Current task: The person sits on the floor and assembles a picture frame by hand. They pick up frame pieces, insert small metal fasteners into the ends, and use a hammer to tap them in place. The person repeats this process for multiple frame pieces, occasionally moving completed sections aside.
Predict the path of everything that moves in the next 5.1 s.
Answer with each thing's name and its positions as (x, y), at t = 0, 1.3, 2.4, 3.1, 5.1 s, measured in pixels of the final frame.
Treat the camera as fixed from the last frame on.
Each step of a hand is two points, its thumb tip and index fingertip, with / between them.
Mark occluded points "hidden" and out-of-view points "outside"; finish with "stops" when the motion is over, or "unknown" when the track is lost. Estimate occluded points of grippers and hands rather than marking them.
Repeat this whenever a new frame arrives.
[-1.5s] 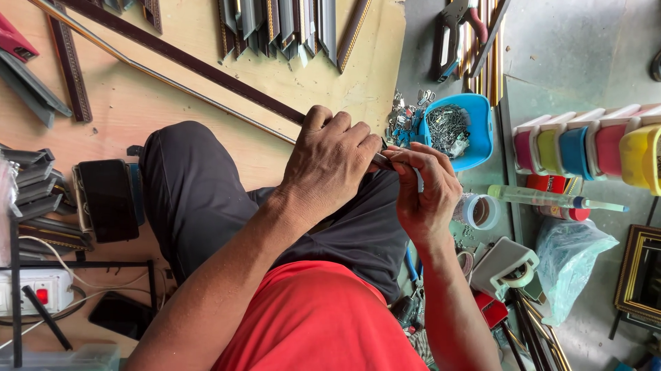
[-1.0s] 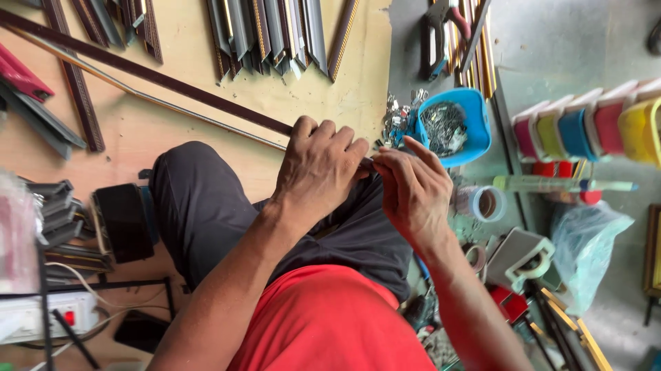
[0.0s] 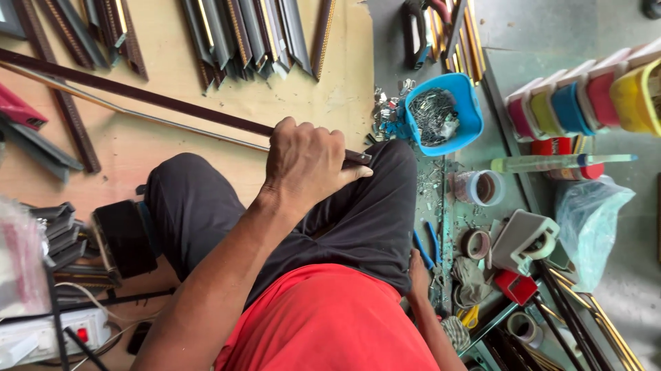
dark brown picture frame with gold trim: (170, 106) (176, 103) (172, 109) (194, 114) (397, 69)
hammer with wooden handle: hidden (606, 177) (437, 186) (414, 295) hidden
left hand: (371, 178)/(326, 159) (369, 159)/(331, 154) (370, 164)/(325, 160) (371, 151)/(325, 148) unknown
right hand: (399, 262)/(411, 249) (474, 234)/(463, 211) (452, 225)/(448, 202) (409, 237)/(415, 234) (472, 173)/(478, 150)

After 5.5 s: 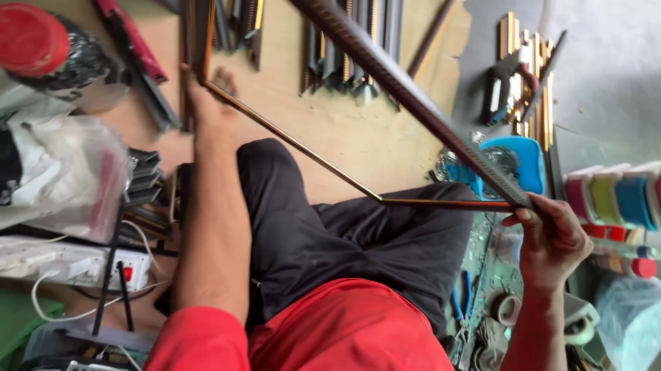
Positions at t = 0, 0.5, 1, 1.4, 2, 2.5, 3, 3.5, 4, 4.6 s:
dark brown picture frame with gold trim: (398, 93) (294, 95) (282, 73) (279, 72) (279, 75) (280, 73) (282, 73) (285, 72) (283, 74) (294, 77)
left hand: (179, 68)/(206, 68) (303, 120)/(269, 94) (418, 156)/(426, 152) (428, 171)/(444, 157) (425, 166)/(445, 153) (426, 174)/(428, 151) (426, 188)/(408, 150) (444, 178)/(406, 155) (435, 175)/(406, 156) (431, 160)/(402, 150)
right hand: (523, 204)/(526, 195) (437, 166)/(443, 158) (460, 173)/(437, 166) (450, 168)/(425, 162) (451, 164)/(426, 158) (439, 164)/(424, 159) (441, 161)/(431, 150) (444, 164)/(433, 151) (430, 168)/(440, 159) (503, 167)/(501, 164)

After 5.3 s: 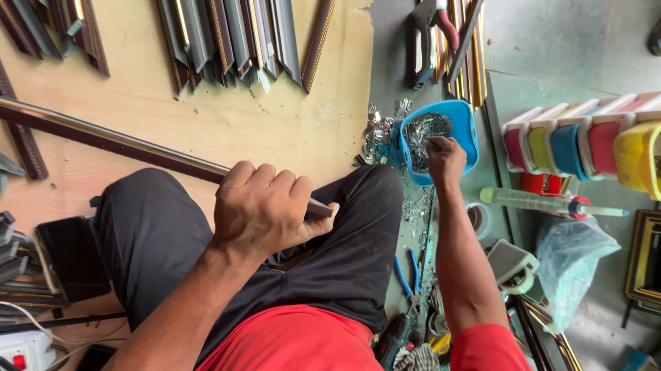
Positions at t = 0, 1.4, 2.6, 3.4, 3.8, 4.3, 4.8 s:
dark brown picture frame with gold trim: (134, 150) (129, 143) (121, 137) (92, 133) (195, 161) (140, 132) (161, 141)
small metal nail: hidden (348, 213) (316, 214) hidden hidden hidden hidden
left hand: (333, 198)/(285, 206) (341, 217)/(295, 202) (340, 221)/(297, 203) (338, 222)/(296, 206) (348, 202)/(310, 196) (348, 209)/(302, 200) (350, 209)/(301, 199)
right hand: (424, 142)/(429, 139) (373, 217)/(370, 204) (326, 216)/(324, 217) (362, 232)/(395, 198) (402, 286)/(420, 270) (382, 298)/(389, 284) (479, 296)/(490, 267)

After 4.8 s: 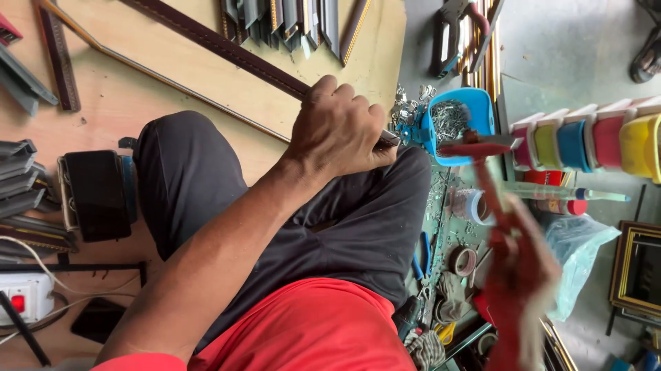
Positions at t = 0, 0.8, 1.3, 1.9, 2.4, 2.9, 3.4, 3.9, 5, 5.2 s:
dark brown picture frame with gold trim: (232, 57) (248, 76) (256, 55) (247, 62) (245, 65) (237, 45) (213, 49) (232, 60) (261, 60) (263, 56)
hammer with wooden handle: (490, 191) (513, 190) (541, 184) (432, 225) (426, 271) hidden hidden hidden hidden hidden
small metal nail: hidden hidden hidden hidden hidden hidden hidden (484, 150) (400, 136) (400, 136)
left hand: (399, 146)/(354, 132) (393, 139)/(354, 132) (399, 145)/(358, 135) (394, 156)/(362, 125) (371, 123)/(377, 124) (376, 125)/(393, 126) (378, 130)/(383, 128) (365, 125)/(371, 119) (378, 131)/(372, 113) (378, 128)/(371, 113)
right hand: (511, 239)/(521, 214) (539, 324)/(532, 291) (523, 257)/(530, 233) (438, 244)/(446, 231) (439, 224)/(442, 222) (456, 145)/(457, 128) (482, 132)/(487, 134) (489, 136)/(493, 130) (407, 128)/(405, 129) (410, 128)/(408, 128)

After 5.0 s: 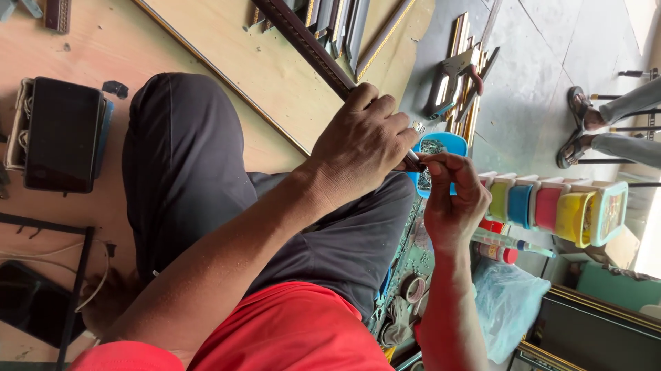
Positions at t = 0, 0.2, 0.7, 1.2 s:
dark brown picture frame with gold trim: (305, 49) (309, 46) (280, 28) (268, 27)
left hand: (404, 154)/(402, 135) (406, 151)/(403, 134) (410, 170)/(406, 149) (408, 204)/(398, 156)
right hand: (432, 158)/(430, 158) (435, 158)/(433, 158) (431, 172)/(445, 157) (395, 263)/(406, 260)

